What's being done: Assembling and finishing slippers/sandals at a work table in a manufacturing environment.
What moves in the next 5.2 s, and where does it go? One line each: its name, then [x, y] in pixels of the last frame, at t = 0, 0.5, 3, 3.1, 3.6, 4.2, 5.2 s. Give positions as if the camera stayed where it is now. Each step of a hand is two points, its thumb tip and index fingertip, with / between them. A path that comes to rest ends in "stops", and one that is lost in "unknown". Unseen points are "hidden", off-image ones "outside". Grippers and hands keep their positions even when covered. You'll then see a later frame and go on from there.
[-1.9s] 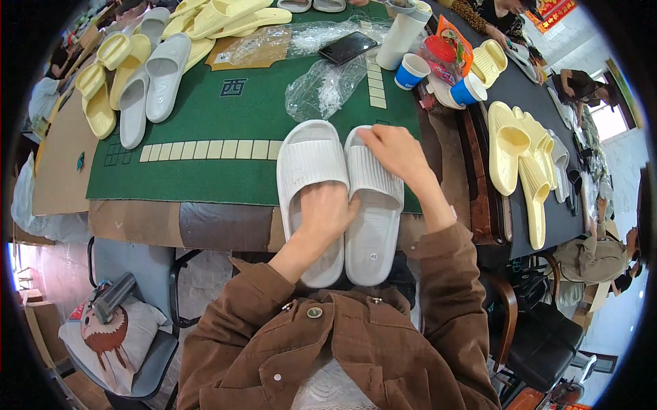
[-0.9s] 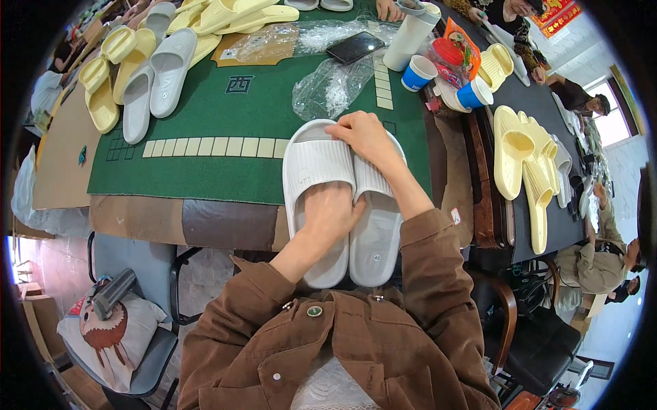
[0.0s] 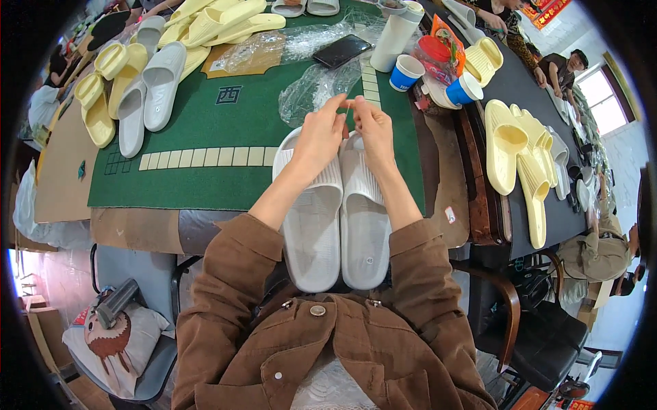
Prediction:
light grey slipper: [310, 203] [310, 203] [310, 203] [310, 203] [305, 206] [291, 208] [289, 210]
light grey slipper: [364, 207] [364, 207] [364, 207] [364, 207] [365, 210] [353, 210] [351, 211]
left hand: [344, 120]/[344, 101] [338, 115]/[337, 116] [353, 144]/[343, 128] [367, 177]/[353, 135] [342, 196]/[370, 160] [329, 197]/[353, 166] [325, 199]/[344, 170]
right hand: [355, 102]/[343, 107] [355, 107]/[351, 98] [351, 125]/[351, 128] [359, 129]/[359, 132] [425, 159]/[426, 140] [525, 164]/[526, 161] [520, 146]/[520, 153]

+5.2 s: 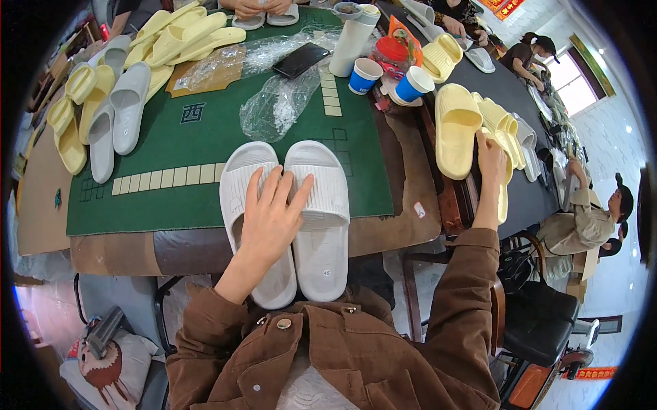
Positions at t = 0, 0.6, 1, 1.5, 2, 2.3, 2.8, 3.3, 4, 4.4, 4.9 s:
light grey slipper: [258, 222] [259, 220] [257, 213] [256, 220] [102, 147] [97, 102] [94, 112] [91, 122] stops
light grey slipper: [318, 217] [320, 216] [320, 216] [316, 215] [152, 146] [135, 102] [131, 101] [137, 109] stops
yellow slipper: [457, 128] [474, 162] [481, 180] [369, 221] [340, 220] [335, 219] [257, 213] [254, 217] [264, 216] stops
yellow slipper: [500, 172] [522, 208] [509, 197] [413, 192] [388, 198] [385, 197] [315, 192] [301, 198] [322, 204] stops
left hand: [292, 208]/[308, 178] [292, 224]/[300, 186] [307, 257]/[310, 222] [316, 247]/[301, 213] [144, 158]/[135, 147] [122, 97]/[118, 88] [119, 116]/[114, 100] [261, 187]/[260, 152] [311, 195]/[317, 174] [305, 188]/[303, 167] [280, 185]/[286, 167]
right hand: [485, 135]/[486, 142] [502, 164]/[524, 174] [503, 179]/[510, 173] [419, 200]/[419, 173] [383, 209]/[378, 178] [378, 212]/[374, 179] [280, 200]/[280, 163] [306, 207]/[300, 190] [290, 120]/[300, 118] [292, 129]/[298, 127] [359, 338]/[362, 340]

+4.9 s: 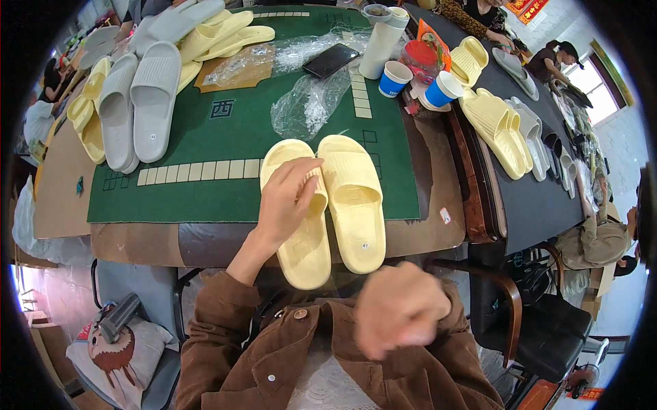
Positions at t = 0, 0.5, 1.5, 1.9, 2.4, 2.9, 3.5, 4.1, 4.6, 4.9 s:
yellow slipper: [353, 202] [353, 202] [357, 196] [356, 198] [355, 199] [350, 214] stops
left hand: [313, 182]/[320, 165] [309, 263]/[308, 250] [310, 262]/[303, 216] [309, 235]/[291, 217] [343, 206]/[319, 199] [330, 223]/[318, 219] [333, 218]/[324, 215] [333, 223]/[322, 219] [339, 217]/[321, 205] [344, 219]/[321, 211]
right hand: [385, 337]/[387, 339] [393, 210]/[381, 205] [339, 196]/[344, 186] [332, 195]/[338, 190] [338, 181]/[337, 192] [314, 201]/[328, 208] [321, 199]/[325, 209] [320, 211]/[338, 223] [339, 219]/[340, 209] [346, 217]/[340, 210]

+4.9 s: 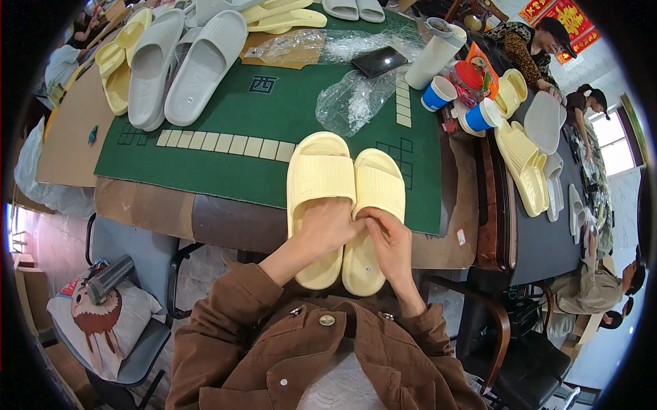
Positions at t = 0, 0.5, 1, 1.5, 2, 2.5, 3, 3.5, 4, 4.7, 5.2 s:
yellow slipper: [320, 206] [320, 208] [321, 209] [317, 207] [318, 207] [317, 207] [319, 207] [317, 209] [263, 200] [255, 200] [205, 189]
yellow slipper: [375, 219] [376, 218] [378, 220] [374, 218] [374, 218] [374, 218] [374, 218] [371, 221] [320, 217] [318, 210] [265, 200]
yellow slipper: [521, 167] [521, 167] [521, 167] [521, 167] [510, 174] [519, 170] [517, 189] [452, 230] [399, 206] [379, 208] [364, 208]
yellow slipper: hidden [539, 167] [539, 167] [539, 167] [533, 158] [530, 147] [533, 165] [469, 190] [442, 190] [425, 207] [416, 211]
left hand: [365, 222]/[342, 210] [368, 230]/[342, 218] [375, 231]/[339, 224] [361, 219]/[332, 217] [358, 220]/[332, 212] [359, 219]/[333, 216] [358, 219]/[336, 212] [351, 219]/[333, 213] [297, 212]/[283, 205] [298, 240]/[295, 206] [248, 228]/[239, 196]
right hand: [369, 221]/[363, 212] [375, 220]/[368, 212] [381, 229]/[376, 213] [479, 242]/[479, 239] [520, 170]/[532, 162] [530, 167]/[535, 163] [532, 184]/[536, 182] [475, 226]/[476, 211] [420, 198]/[429, 196] [410, 209]/[424, 198] [403, 214]/[410, 203]

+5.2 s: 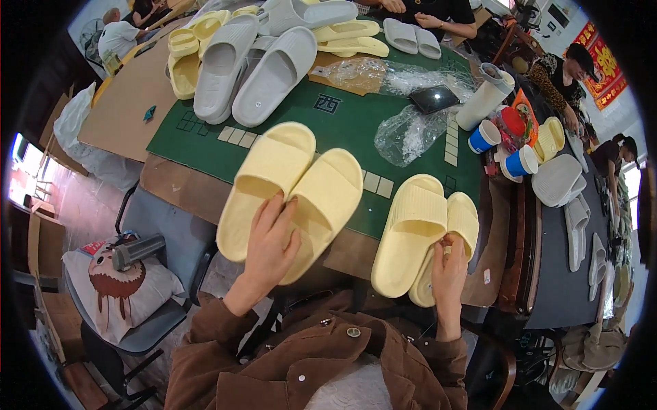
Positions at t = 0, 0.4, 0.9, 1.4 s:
yellow slipper: [263, 189] [221, 100] [199, 46] [195, 49]
yellow slipper: [318, 210] [283, 106] [252, 32] [241, 23]
left hand: [295, 233]/[293, 202] [252, 119]/[247, 94] [248, 45]/[237, 25] [258, 88]/[263, 70]

